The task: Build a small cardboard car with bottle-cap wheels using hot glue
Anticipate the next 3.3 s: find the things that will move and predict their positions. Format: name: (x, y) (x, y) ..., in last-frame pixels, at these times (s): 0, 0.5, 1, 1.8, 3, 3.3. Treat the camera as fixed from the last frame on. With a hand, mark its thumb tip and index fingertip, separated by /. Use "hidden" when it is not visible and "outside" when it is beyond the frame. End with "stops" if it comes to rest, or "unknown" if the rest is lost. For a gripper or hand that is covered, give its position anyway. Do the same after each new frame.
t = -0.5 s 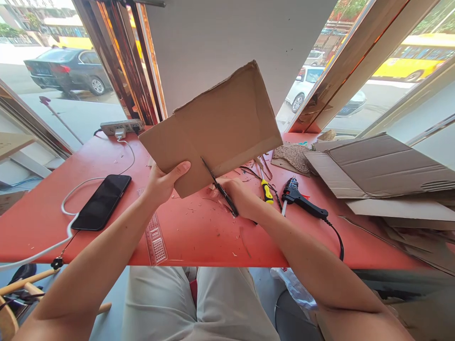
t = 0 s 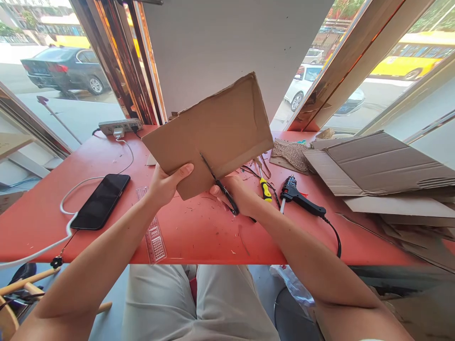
large creased cardboard sheet: (210, 134) (204, 142) (197, 153) (194, 152) (212, 142) (213, 142)
black-handled scissors: (220, 185) (221, 183) (220, 182) (222, 179) (214, 177) (216, 178)
left hand: (194, 165)/(187, 147) (180, 153)/(183, 145) (182, 152)/(177, 142) (180, 150)/(175, 139) stops
right hand: (196, 186)/(223, 197) (198, 187)/(223, 201) (201, 179)/(214, 201) (201, 184)/(216, 191) (201, 181)/(212, 191) (202, 184)/(216, 192)

